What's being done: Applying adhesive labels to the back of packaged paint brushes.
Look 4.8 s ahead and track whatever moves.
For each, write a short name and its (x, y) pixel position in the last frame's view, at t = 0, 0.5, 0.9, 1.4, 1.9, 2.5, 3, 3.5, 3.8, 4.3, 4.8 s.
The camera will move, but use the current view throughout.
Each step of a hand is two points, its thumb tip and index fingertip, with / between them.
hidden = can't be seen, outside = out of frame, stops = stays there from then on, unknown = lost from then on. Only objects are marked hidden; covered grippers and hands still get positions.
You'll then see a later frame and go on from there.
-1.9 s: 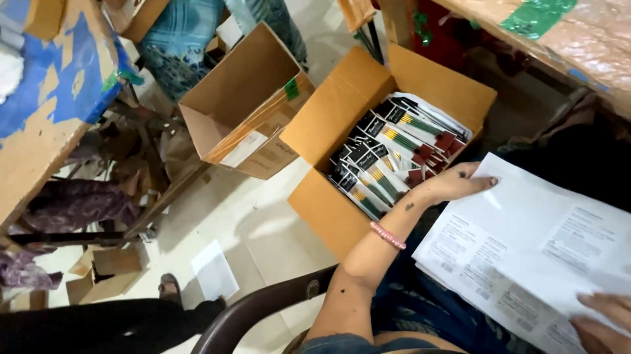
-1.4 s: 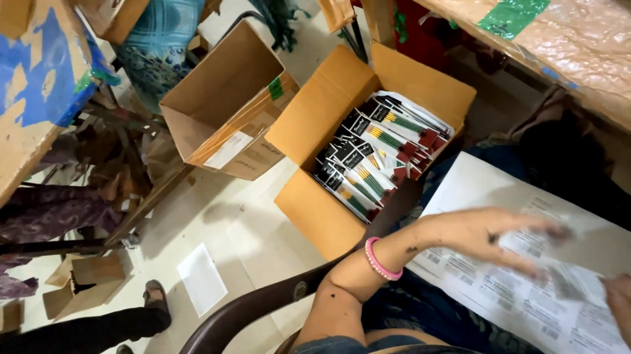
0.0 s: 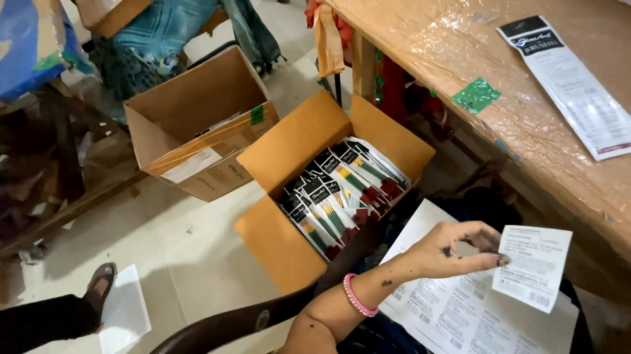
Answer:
white printed label: (532, 265) (536, 258) (559, 236) (565, 277) (521, 230) (610, 269) outside outside outside outside outside
left hand: (496, 264)/(499, 252) (504, 262)/(504, 250) (526, 258)/(516, 240) (529, 283)/(532, 255) (522, 251)/(517, 228) (571, 286)/(575, 261) (604, 247)/(607, 232) (630, 245)/outside (619, 233)/(623, 220) outside outside

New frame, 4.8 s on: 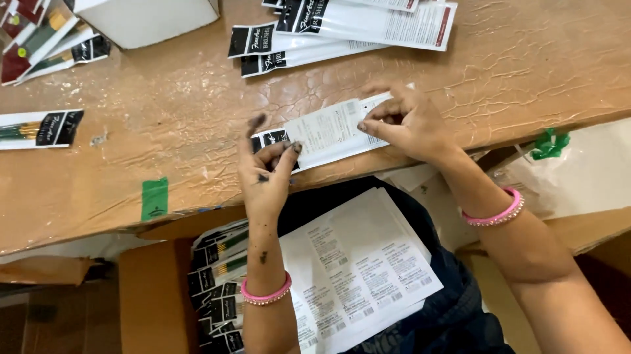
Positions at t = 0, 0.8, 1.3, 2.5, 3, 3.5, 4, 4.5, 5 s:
white sheet of adhesive labels: (350, 267) (350, 267) (350, 267) (350, 267) (350, 267) (350, 267) (350, 267) (364, 260) (357, 270)
white printed label: (325, 128) (326, 135) (326, 138) (329, 136) (330, 138) (329, 138) (305, 158) (129, 169) (129, 169)
black and white paintbrush packet: (335, 132) (332, 134) (330, 136) (334, 135) (338, 136) (327, 139) (315, 154) (135, 168) (135, 168)
black and white paintbrush packet: (315, 54) (315, 54) (315, 54) (315, 54) (315, 54) (315, 54) (315, 54) (321, 44) (318, 110)
left hand: (296, 147)/(264, 119) (296, 152)/(268, 134) (297, 154)/(269, 137) (299, 152)/(275, 139) (306, 149)/(281, 136) (315, 149)/(296, 121) (258, 242)/(218, 229) (307, 254)/(279, 238) (297, 261)/(283, 247)
right hand: (364, 125)/(364, 100) (364, 135)/(374, 94) (364, 135)/(375, 102) (365, 134)/(376, 101) (351, 136)/(358, 105) (362, 125)/(351, 105) (375, 159)/(382, 129) (364, 48)/(362, 42) (372, 140)/(356, 128)

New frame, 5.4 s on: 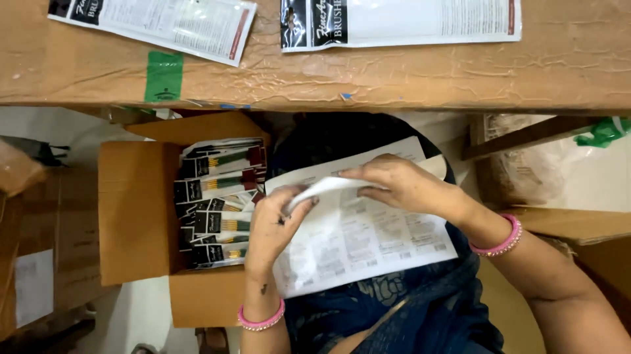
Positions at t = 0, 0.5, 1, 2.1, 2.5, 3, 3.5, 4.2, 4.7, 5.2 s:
white printed label: (335, 185) (346, 191) (340, 194) (324, 163) (351, 114) (396, 61) (390, 50) stops
black and white paintbrush packet: (399, 22) (399, 22) (399, 22) (399, 38) (417, 46) (417, 46) (403, 45) (413, 45) stops
left hand: (317, 208)/(311, 201) (335, 200)/(331, 187) (328, 191)/(330, 188) (305, 174)/(305, 165) (335, 138)/(326, 122) (354, 75)/(351, 66) (347, 63)/(318, 26) (352, 63)/(320, 32) stops
right hand: (361, 202)/(340, 176) (362, 195)/(344, 179) (368, 210)/(359, 203) (415, 72)/(407, 24) (412, 128)/(404, 108) (454, 63)/(449, 57) (435, 60)/outside (437, 63)/(460, 10) (436, 65)/(461, 17) (438, 61)/(462, 20)

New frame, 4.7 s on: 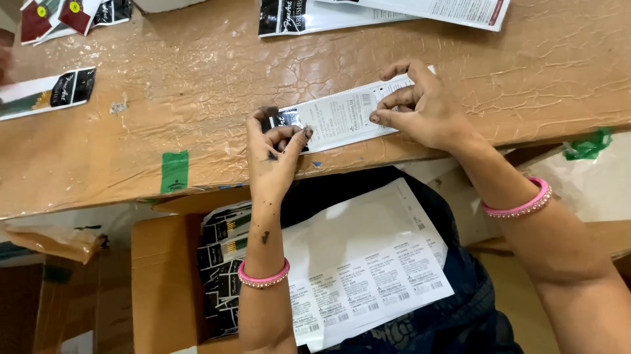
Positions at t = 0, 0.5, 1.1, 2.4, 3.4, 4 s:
white sheet of adhesive labels: (360, 261) (360, 261) (360, 261) (360, 261) (355, 257) (332, 241)
white printed label: (338, 116) (339, 114) (336, 115) (300, 95) hidden hidden
black and white paintbrush packet: (348, 113) (350, 110) (349, 110) (308, 96) hidden (183, 49)
left hand: (307, 131)/(277, 111) (308, 130)/(278, 109) (307, 129)/(277, 110) (299, 212)/(267, 199) (308, 227)/(293, 210) (365, 234)/(363, 208)
right hand: (376, 119)/(387, 79) (376, 116)/(388, 81) (373, 116)/(386, 84) (366, 118)/(367, 94) (389, 217)/(387, 180) (384, 238)/(371, 218)

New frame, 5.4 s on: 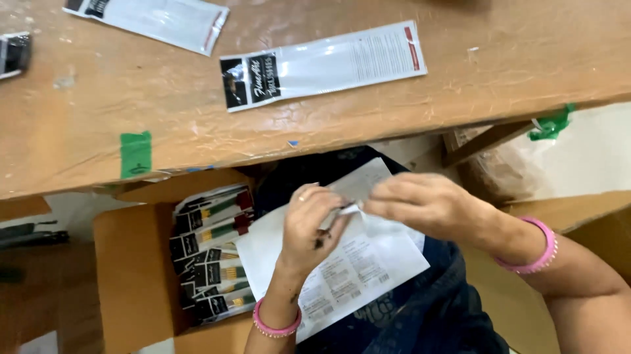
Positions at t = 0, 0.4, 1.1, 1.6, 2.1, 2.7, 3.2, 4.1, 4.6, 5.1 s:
white sheet of adhesive labels: (330, 258) (354, 235) stops
white printed label: (343, 211) (308, 147) (318, 92) (319, 75) (323, 77) (328, 79) (326, 79) (326, 80) (317, 79) (318, 75)
black and white paintbrush packet: (323, 66) (338, 50) (325, 67) (326, 66) (330, 65) (332, 67) (332, 68) (334, 70) (331, 73) (322, 72)
left hand: (352, 222)/(347, 200) (289, 167)/(282, 158) (291, 121)/(261, 91) (286, 83)/(282, 82) (294, 87)/(246, 51) (299, 88)/(250, 51) (299, 88)/(254, 51) (301, 89)/(263, 53) (285, 83)/(251, 55) (257, 112)/(240, 80)
right hand: (385, 207)/(369, 197) (361, 72)/(369, 18) (356, 86)/(354, 74) (352, 67)/(359, 22) (356, 67)/(370, 26) (360, 71)/(376, 31) (360, 71)/(376, 34) (356, 76)/(377, 31) (350, 57)/(363, 26) (361, 79)/(353, 45)

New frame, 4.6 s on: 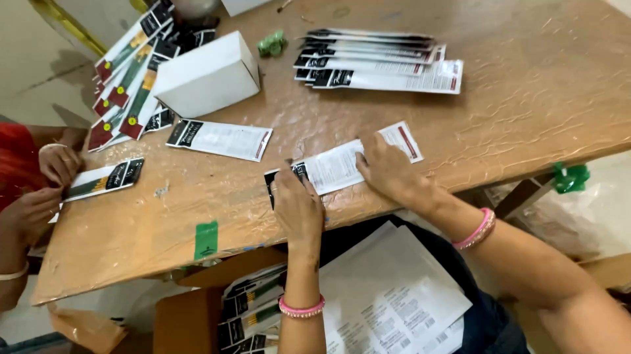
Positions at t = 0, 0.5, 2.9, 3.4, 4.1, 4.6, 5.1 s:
white sheet of adhesive labels: (389, 300) (389, 300) (389, 300) (389, 300) (389, 300) (368, 290) (371, 286)
second white label sheet: (392, 308) (392, 308) (392, 308) (392, 308) (392, 308) (370, 293) (369, 303)
white printed label: (333, 168) (332, 166) (231, 159) stops
black and white paintbrush packet: (343, 165) (335, 165) (234, 160) stops
stack of paintbrush packets: (371, 53) (371, 53) (370, 40) (370, 54) (351, 102) (358, 100) (358, 100)
left hand: (307, 178)/(282, 161) (286, 200)/(272, 177) unknown
right hand: (356, 155)/(364, 133) (367, 170)/(358, 146) (340, 93)/(332, 39) (365, 59)/(361, 21) (335, 102)/(331, 73) (411, 286)/(407, 250) (445, 266)/(450, 257)

